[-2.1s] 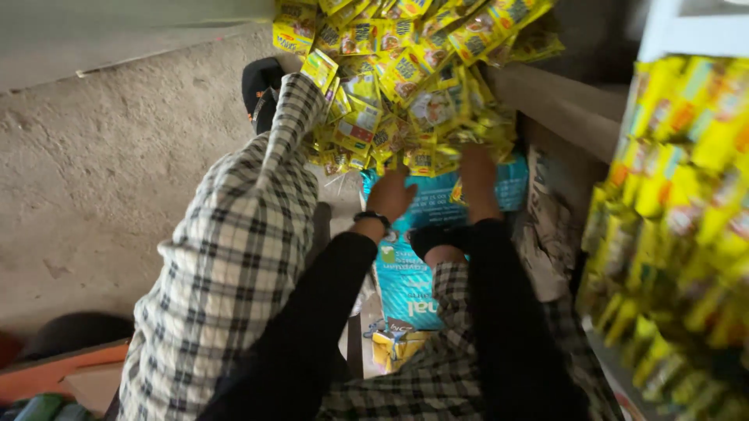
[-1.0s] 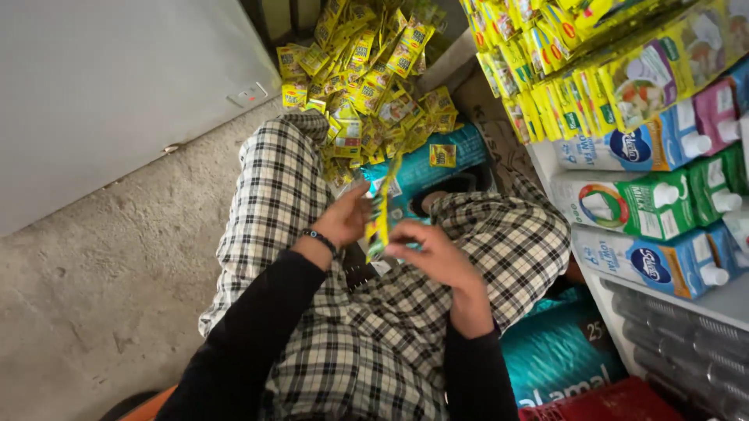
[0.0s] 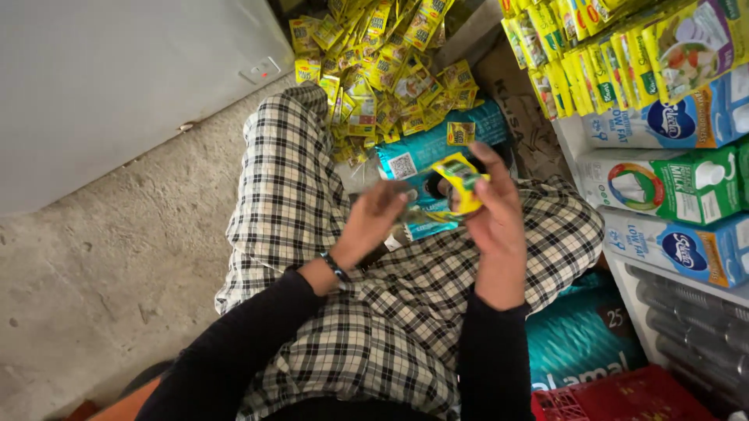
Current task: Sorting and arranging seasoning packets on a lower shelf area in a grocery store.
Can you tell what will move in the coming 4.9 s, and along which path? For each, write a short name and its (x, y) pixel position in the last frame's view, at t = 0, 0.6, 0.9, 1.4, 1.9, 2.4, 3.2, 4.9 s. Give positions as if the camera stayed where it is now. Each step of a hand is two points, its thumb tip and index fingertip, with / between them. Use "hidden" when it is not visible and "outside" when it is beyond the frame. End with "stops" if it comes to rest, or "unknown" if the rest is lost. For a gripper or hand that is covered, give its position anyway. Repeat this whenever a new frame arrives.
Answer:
yellow and green Knorr sachet strip: (456, 187) (462, 200) (457, 155) (468, 138) (467, 114) (397, 150) (395, 139) outside
left hand: (405, 198)/(408, 191) (435, 202)/(461, 162) (444, 139)/(478, 109) (445, 140)/(457, 122) (449, 176)/(444, 177) (372, 104)/(395, 108) (390, 135)/(391, 119) outside
right hand: (478, 180)/(473, 150) (487, 196)/(483, 171) (445, 191)/(449, 161) (480, 145)/(488, 127) (507, 94)/(515, 68) (413, 180)/(418, 150) (429, 160)/(391, 174) unknown

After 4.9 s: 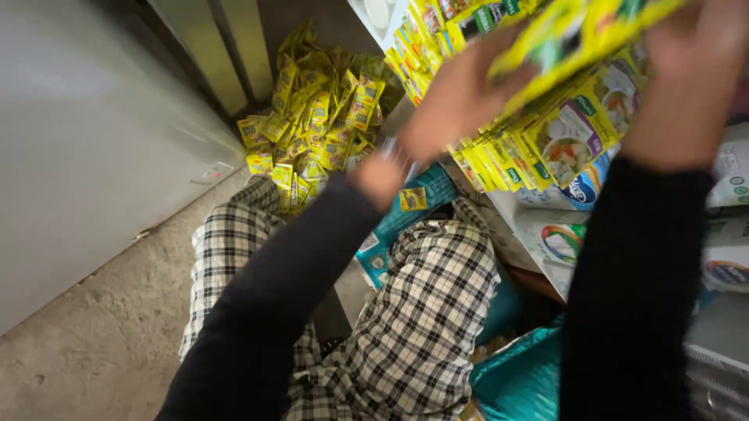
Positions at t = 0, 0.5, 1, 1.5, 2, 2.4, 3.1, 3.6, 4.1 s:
yellow and green Knorr sachet strip: (579, 41) (537, 70) hidden hidden hidden hidden hidden hidden hidden
yellow Magic Sarap sachet strip: hidden hidden hidden hidden (330, 202) (325, 208) (326, 207) (352, 209) (336, 227)
left hand: (533, 70)/(517, 28) (525, 43)/(528, 20) (506, 70)/(499, 57) (305, 192)/(298, 188) (326, 230)/(322, 229) (329, 226)/(325, 228) (326, 220)/(324, 222) (348, 234)/(340, 235) (272, 149)/(285, 148)

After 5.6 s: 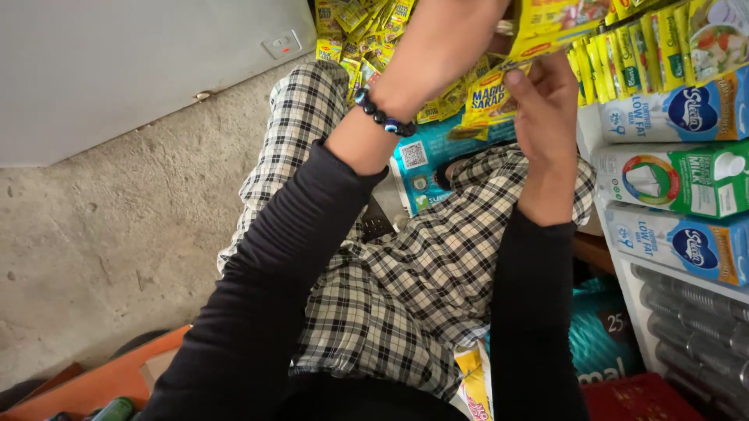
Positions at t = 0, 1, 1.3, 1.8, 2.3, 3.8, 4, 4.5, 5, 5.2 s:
yellow Magic Sarap sachet strip: (509, 70) (470, 82) (489, 72) (415, 159) (461, 173) (506, 100) outside outside outside outside
left hand: outside/(511, 8) (473, 62)/(458, 62) (411, 84)/(415, 102) (431, 148)/(433, 143) (425, 215)/(442, 167) (435, 153)/(442, 116) (474, 49)/(474, 25) outside outside outside
right hand: (511, 79)/(531, 42) (493, 70)/(485, 76) (525, 55)/(516, 46) (433, 151)/(421, 159) (499, 115)/(469, 114) (634, 55)/(640, 27) outside outside outside outside

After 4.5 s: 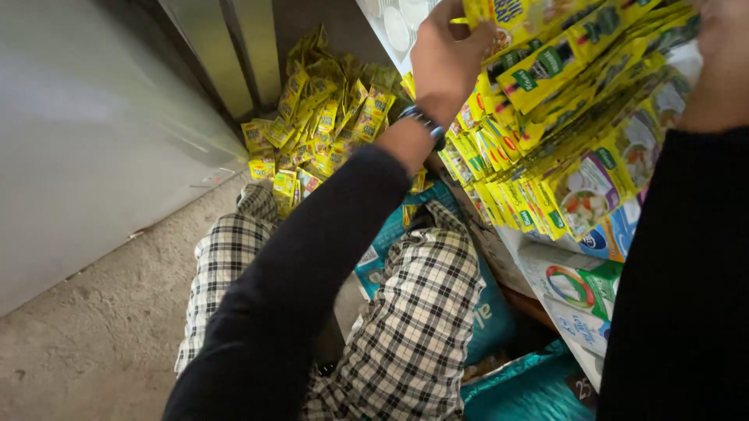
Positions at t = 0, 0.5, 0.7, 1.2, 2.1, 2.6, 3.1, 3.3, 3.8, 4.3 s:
yellow Magic Sarap sachet strip: (538, 12) (497, 50) (497, 50) (497, 50) (497, 50) (497, 50) hidden hidden hidden hidden
yellow Magic Sarap sachet strip: hidden hidden hidden hidden (327, 149) (334, 170) (360, 241) (365, 274) (350, 297) (402, 289)
left hand: (487, 21)/(472, 12) (399, 77)/(386, 69) (339, 122)/(338, 119) (327, 187)/(327, 177) (325, 179)/(321, 177) (323, 204)/(324, 214) (365, 301)/(360, 290) (369, 345)/(362, 340) (330, 302)/(350, 293) (363, 379)/(361, 378)
right hand: (725, 1)/(704, 37) (575, 27)/(580, 17) (422, 154)/(424, 133) (392, 200)/(394, 194) (335, 162)/(334, 160) (339, 207)/(332, 214) (385, 240)/(368, 248) (382, 246)/(370, 252) (373, 310)/(368, 289) (425, 299)/(412, 273)

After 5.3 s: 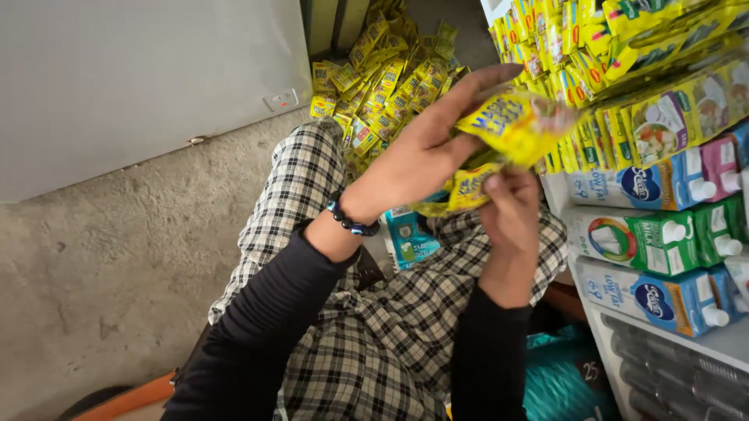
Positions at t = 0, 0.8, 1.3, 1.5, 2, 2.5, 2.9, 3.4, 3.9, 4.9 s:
yellow Magic Sarap sachet strip: (506, 134) (443, 161) (425, 153) (431, 177) (426, 165) (405, 215) (424, 249) (432, 237) (421, 234) (413, 230)
left hand: (474, 143)/(507, 75) (438, 153)/(443, 139) (423, 164)/(428, 167) (421, 165)/(423, 174) (380, 161)/(424, 185) (408, 212)/(416, 207) (406, 291)/(422, 284) (418, 289)/(430, 285) (418, 239)/(427, 240) (402, 229)/(410, 219)
right hand: (490, 178)/(493, 147) (467, 165)/(458, 159) (449, 171)/(453, 148) (446, 174)/(444, 159) (442, 183)/(443, 166) (450, 194)/(423, 207) (476, 184)/(452, 172) (457, 189)/(467, 166) (440, 195)/(431, 176) (443, 222)/(438, 211)

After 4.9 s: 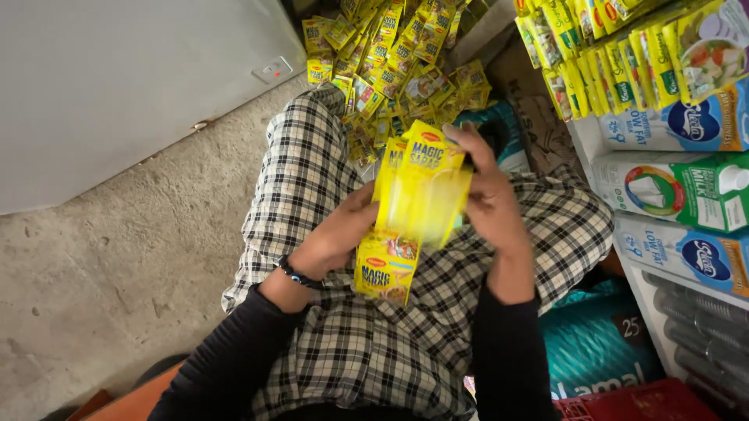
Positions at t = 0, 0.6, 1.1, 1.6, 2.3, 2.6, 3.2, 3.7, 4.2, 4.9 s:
yellow Magic Sarap sachet strip: (410, 205) (414, 168) (423, 169) (429, 178) (375, 123) (349, 138) (314, 211) (313, 220) (336, 202) outside
left hand: (397, 205)/(407, 191) (396, 188)/(383, 151) (414, 205)/(384, 157) (423, 208)/(404, 154) (388, 131)/(377, 107) (320, 91)/(335, 79) (208, 202)/(229, 184) (251, 241)/(244, 222) (308, 270)/(299, 241) outside
right hand: (442, 192)/(435, 181) (473, 151)/(436, 129) (476, 139)/(438, 124) (467, 137)/(451, 121) (402, 185)/(403, 149) (387, 205)/(393, 160) (368, 222)/(371, 175) (392, 182)/(388, 175) (388, 168)/(380, 147) outside

